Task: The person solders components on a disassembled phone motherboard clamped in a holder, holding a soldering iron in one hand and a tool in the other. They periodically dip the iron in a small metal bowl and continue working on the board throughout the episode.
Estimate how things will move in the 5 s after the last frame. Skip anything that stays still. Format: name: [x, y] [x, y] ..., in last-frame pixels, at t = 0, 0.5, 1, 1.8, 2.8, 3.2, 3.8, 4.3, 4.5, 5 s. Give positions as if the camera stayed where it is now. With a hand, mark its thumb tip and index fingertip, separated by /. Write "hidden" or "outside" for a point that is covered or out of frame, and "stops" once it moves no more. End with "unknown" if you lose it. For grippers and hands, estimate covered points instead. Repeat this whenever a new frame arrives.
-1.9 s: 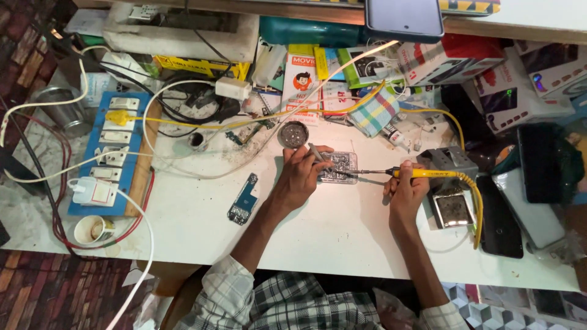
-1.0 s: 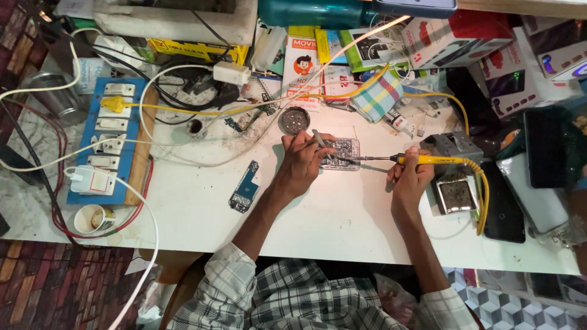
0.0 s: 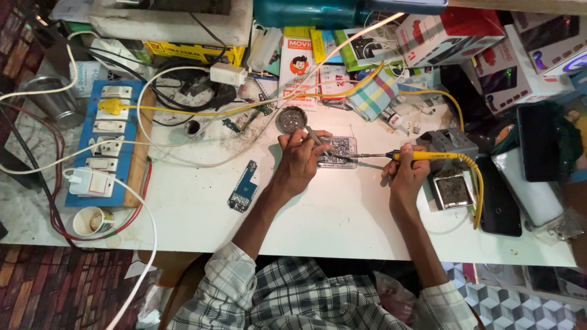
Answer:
left hand: [323, 147]/[329, 150] [322, 147]/[330, 149] [323, 145]/[325, 150] [324, 147]/[329, 149] [312, 145]/[315, 148] [316, 148]/[320, 151] [310, 149]/[316, 153] [318, 150]/[320, 156] stops

